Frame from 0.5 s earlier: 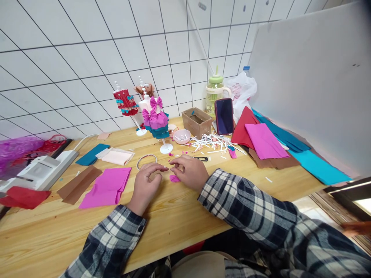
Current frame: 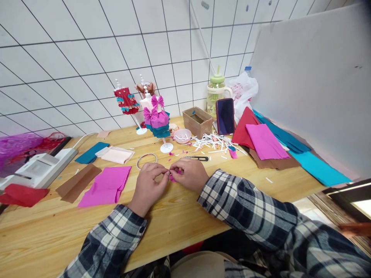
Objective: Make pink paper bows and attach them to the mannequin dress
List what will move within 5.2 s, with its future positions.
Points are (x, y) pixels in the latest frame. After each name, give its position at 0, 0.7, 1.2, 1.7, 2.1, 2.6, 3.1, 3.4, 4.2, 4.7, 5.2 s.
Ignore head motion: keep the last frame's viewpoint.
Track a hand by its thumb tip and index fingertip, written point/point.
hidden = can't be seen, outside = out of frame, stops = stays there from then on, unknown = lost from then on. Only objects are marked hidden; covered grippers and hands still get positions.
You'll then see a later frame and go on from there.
small pink paper bow: (173, 177) (173, 177) (173, 177) (173, 177) (173, 177) (173, 177) (173, 177) (173, 177) (173, 177) (173, 177) (169, 167)
small piece of double-sided tape: (169, 171) (173, 169) (166, 170) (168, 169) (170, 172) (170, 172) (170, 172) (170, 170) (169, 171) (163, 161) hidden
left hand: (169, 172)/(170, 174) (171, 171)/(173, 172) (165, 170)/(169, 172) (167, 171)/(171, 173) (168, 173)/(170, 177) (169, 174)/(171, 177) (167, 171)/(171, 173) (167, 171)/(170, 171) (168, 173)/(172, 173) (161, 166)/(163, 163) (155, 160)/(169, 175)
right hand: (172, 171)/(171, 172) (175, 167)/(173, 168) (170, 172)/(166, 171) (171, 170)/(169, 170) (173, 171)/(171, 172) (173, 173)/(172, 173) (178, 161)/(178, 162) (185, 158)/(179, 155) (171, 171)/(170, 170) (177, 170)/(175, 149) (176, 168)/(173, 148)

